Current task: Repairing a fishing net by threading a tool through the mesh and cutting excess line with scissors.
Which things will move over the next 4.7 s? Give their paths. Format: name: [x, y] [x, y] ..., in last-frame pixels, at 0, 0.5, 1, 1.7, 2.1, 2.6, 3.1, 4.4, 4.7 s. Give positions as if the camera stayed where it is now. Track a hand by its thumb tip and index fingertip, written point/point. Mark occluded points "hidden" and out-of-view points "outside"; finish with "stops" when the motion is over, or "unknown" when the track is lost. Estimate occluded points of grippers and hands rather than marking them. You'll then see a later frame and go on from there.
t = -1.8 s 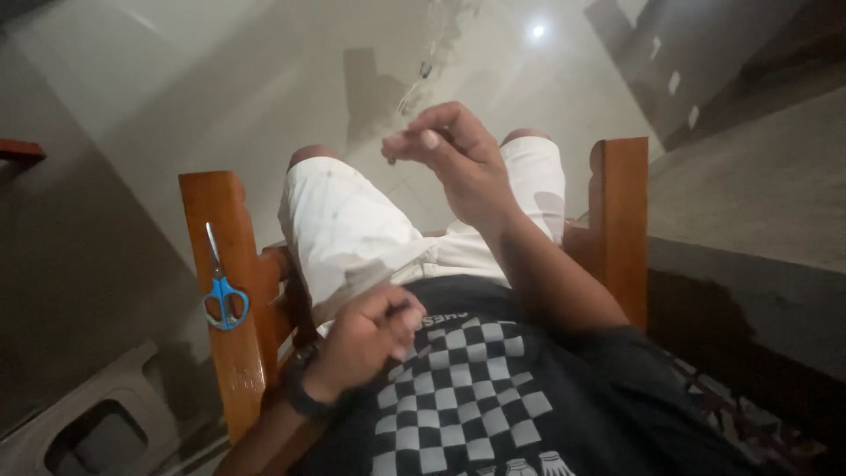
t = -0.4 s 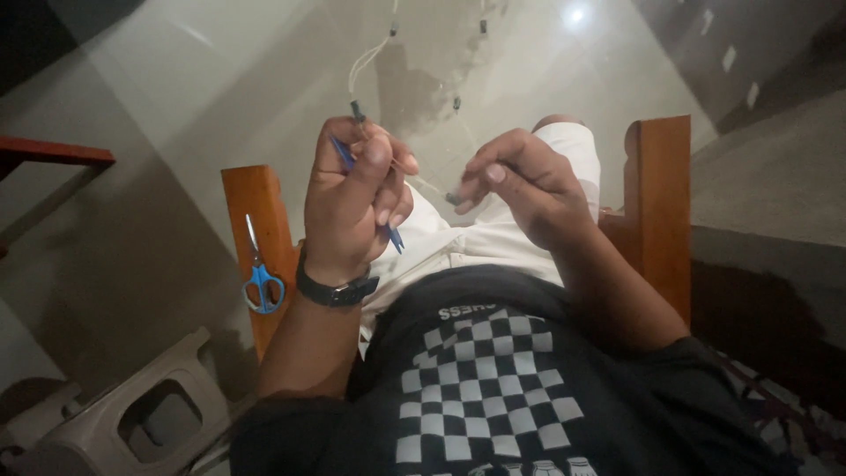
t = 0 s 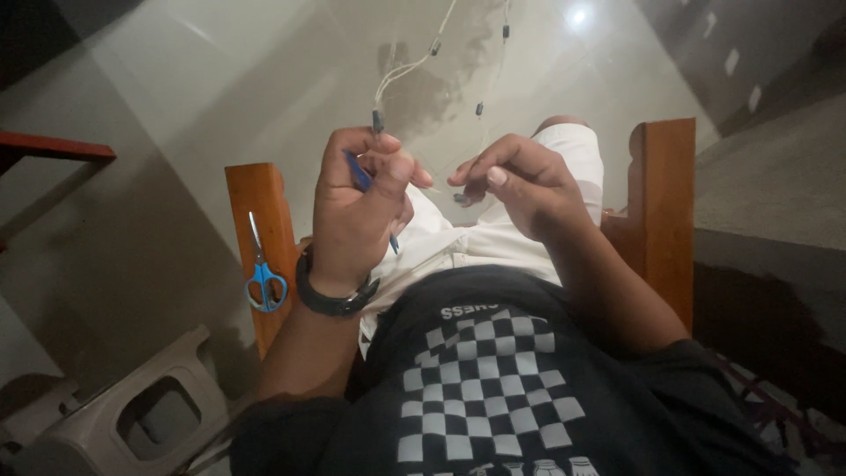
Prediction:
blue netting needle: [371, 198] [381, 207] [380, 202] [376, 190] [383, 190] [420, 236] [449, 240] hidden hidden
fishing net with weighted line: [416, 93] [432, 99] [430, 82] [449, 86] [494, 88] [540, 84] [543, 80] [619, 79] [615, 75]
left hand: [401, 164]/[391, 150] [413, 174]/[406, 168] [407, 163]/[399, 158] [412, 158]/[393, 152] [421, 148]/[416, 126] [453, 227]/[467, 209] [467, 237]/[468, 237] [541, 270]/[540, 273] [535, 269]/[535, 270]
right hand: [494, 174]/[474, 175] [502, 176]/[495, 176] [523, 152]/[523, 153] [513, 162]/[499, 161] [502, 180]/[487, 172] [539, 156]/[524, 140] [554, 163]/[542, 148] [630, 193]/[619, 181] [630, 185]/[626, 176]

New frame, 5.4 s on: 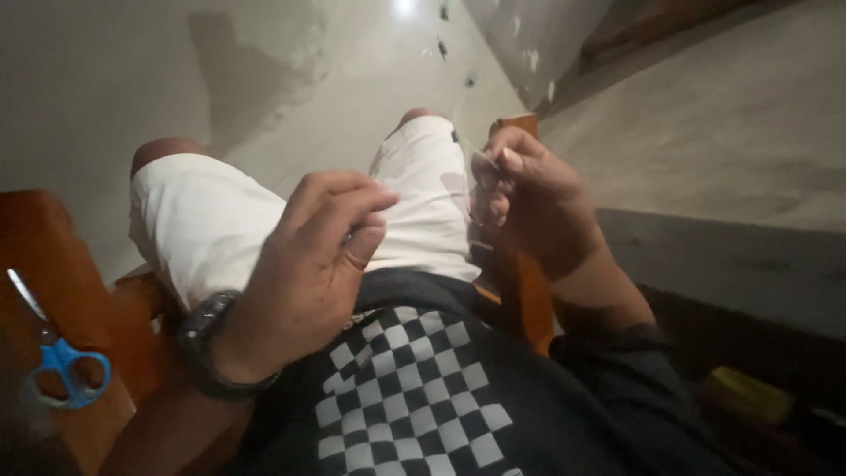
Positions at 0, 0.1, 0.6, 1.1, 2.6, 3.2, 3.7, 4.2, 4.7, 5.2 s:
blue netting needle: [348, 238] [362, 229] [453, 188] [467, 187] [453, 189] [478, 126] [447, 122] [438, 114] [452, 129] [451, 139]
fishing net with weighted line: [469, 99] [459, 99] [469, 107] [474, 105] [434, 93] [447, 14] [434, 5] [438, 6] [455, 16] [469, 36]
left hand: [378, 228]/[394, 193] [388, 224]/[389, 183] [444, 198]/[457, 171] [456, 201]/[464, 172] [457, 201]/[457, 162] [508, 95]/[503, 88] [468, 83]/[449, 100] [439, 64]/[427, 83] [452, 84]/[434, 100] [455, 90]/[440, 108]
right hand: [504, 164]/[497, 166] [504, 161]/[492, 163] [496, 155]/[488, 158] [503, 161]/[495, 161] [460, 188]/[451, 177] [486, 101]/[484, 98] [446, 129]/[448, 108] [449, 117]/[444, 112] [468, 123]/[463, 122] [449, 145]/[451, 143]

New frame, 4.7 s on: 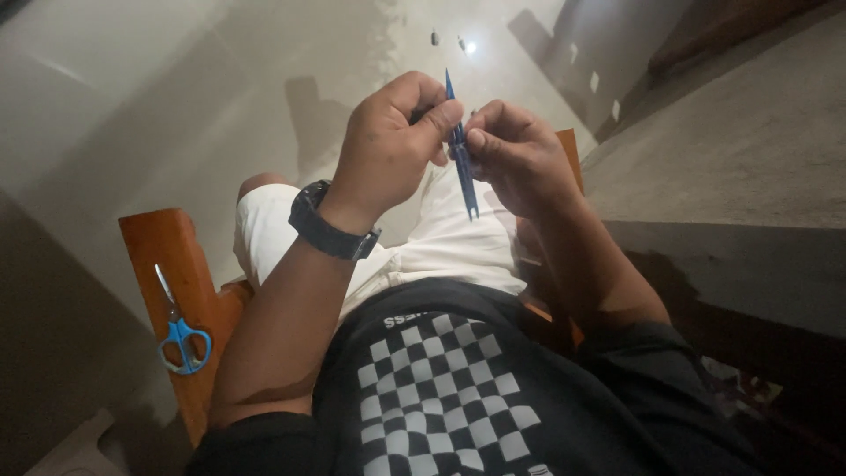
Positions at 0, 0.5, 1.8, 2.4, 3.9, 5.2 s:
blue netting needle: [460, 145] [464, 155] [440, 216] [251, 324] [421, 197] [425, 201]
fishing net with weighted line: [456, 56] [472, 69] [456, 94] [474, 119] [463, 129] [466, 129]
left hand: [457, 109]/[443, 123] [464, 114]/[452, 130] [438, 243]/[434, 226] [277, 334]/[275, 326] [413, 209]/[413, 181] [419, 209]/[421, 185]
right hand: [475, 140]/[471, 139] [463, 161]/[462, 158] [465, 151]/[468, 120] [470, 187]/[460, 164] [459, 204]/[456, 183] [460, 210]/[456, 190]

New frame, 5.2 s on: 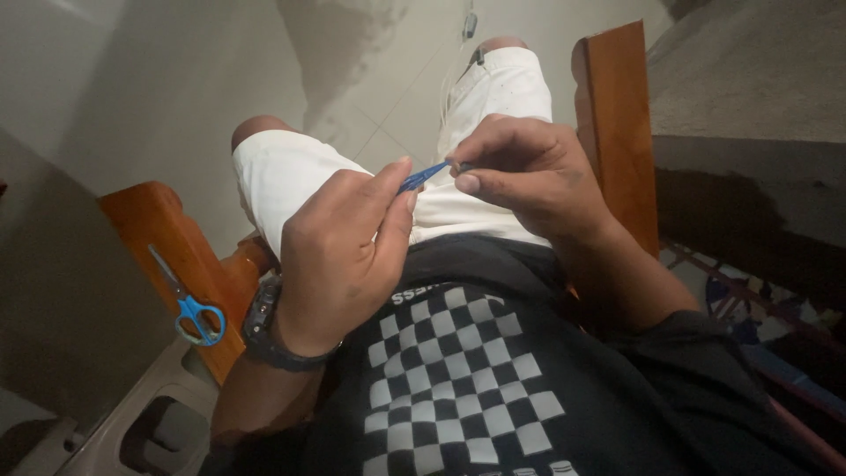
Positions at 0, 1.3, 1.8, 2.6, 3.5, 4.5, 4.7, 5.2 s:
blue netting needle: [414, 181] [409, 172] [423, 178] [422, 178] [423, 176] [419, 179] [413, 188] [459, 161]
fishing net with weighted line: [465, 69] [447, 76] [448, 78] [449, 78] [461, 80] [471, 72] [472, 71] [453, 67]
left hand: [407, 193]/[406, 160] [406, 185]/[398, 153] [420, 187]/[414, 157] [416, 187]/[412, 160] [416, 190]/[408, 158] [414, 189]/[408, 160] [423, 191]/[405, 157] [439, 205]/[438, 161]
right hand: [462, 188]/[455, 162] [496, 146]/[465, 161] [494, 147]/[467, 166] [493, 149]/[466, 171] [470, 169]/[455, 168] [466, 172]/[456, 156] [450, 187]/[451, 184] [437, 190]/[449, 193]

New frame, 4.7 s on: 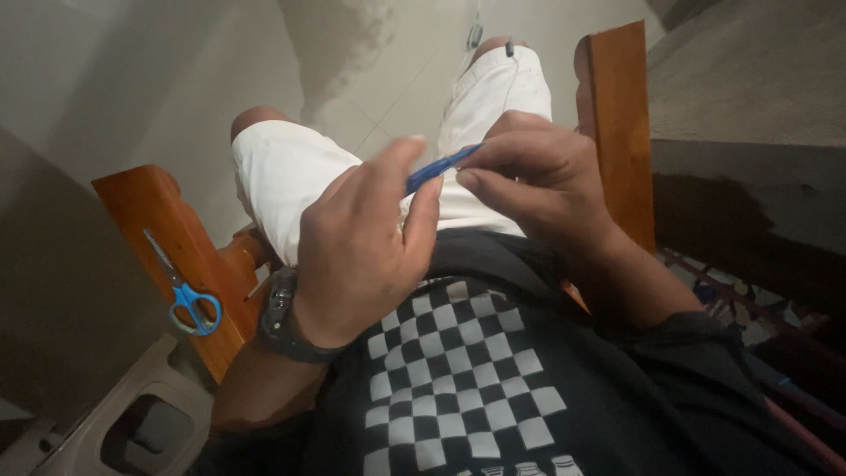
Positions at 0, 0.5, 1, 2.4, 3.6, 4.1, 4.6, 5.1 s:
blue netting needle: [426, 175] [471, 150] [499, 273] [400, 155] [473, 190] [420, 256] [442, 336] [483, 353]
fishing net with weighted line: [486, 59] [466, 56] [454, 24] [417, 37] [440, 16] [505, 9] [478, 31] [478, 47]
left hand: [434, 178]/[419, 142] [450, 193]/[451, 147] [502, 274]/[543, 258] [437, 134]/[407, 105] [451, 140]/[455, 146] [439, 232]/[456, 220] [459, 306]/[468, 305] [466, 320]/[471, 329]
right hand: [460, 175]/[462, 173] [446, 180]/[458, 183] [437, 148]/[447, 149] [452, 146]/[442, 127] [476, 89]/[469, 79] [575, 72]/[567, 52] [522, 122]/[517, 121] [528, 150]/[518, 144]

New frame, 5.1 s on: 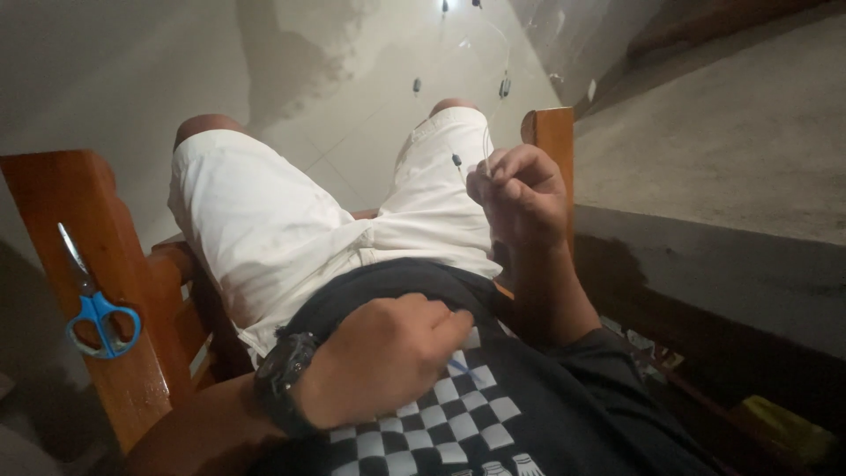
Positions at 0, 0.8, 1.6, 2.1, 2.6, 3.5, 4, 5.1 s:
blue netting needle: [457, 366] [446, 336] [445, 329] [383, 309] [290, 277] [417, 293] [392, 250] [504, 98]
fishing net with weighted line: [478, 99] [480, 101] [483, 94] [481, 96] [495, 86] [478, 92] [482, 95] [482, 124]
left hand: [442, 335]/[447, 344] [414, 315]/[431, 318] [432, 309]/[455, 281] [422, 302]/[454, 278] [283, 263]/[331, 233] [431, 294]/[438, 300] [392, 279]/[394, 270] [505, 151]/[502, 116]
right hand: [508, 187]/[501, 181] [492, 197]/[495, 178] [491, 176]/[484, 173] [474, 181]/[473, 179] [492, 159]/[488, 160] [468, 173]/[467, 156] [480, 175]/[482, 174] [483, 216]/[481, 208]

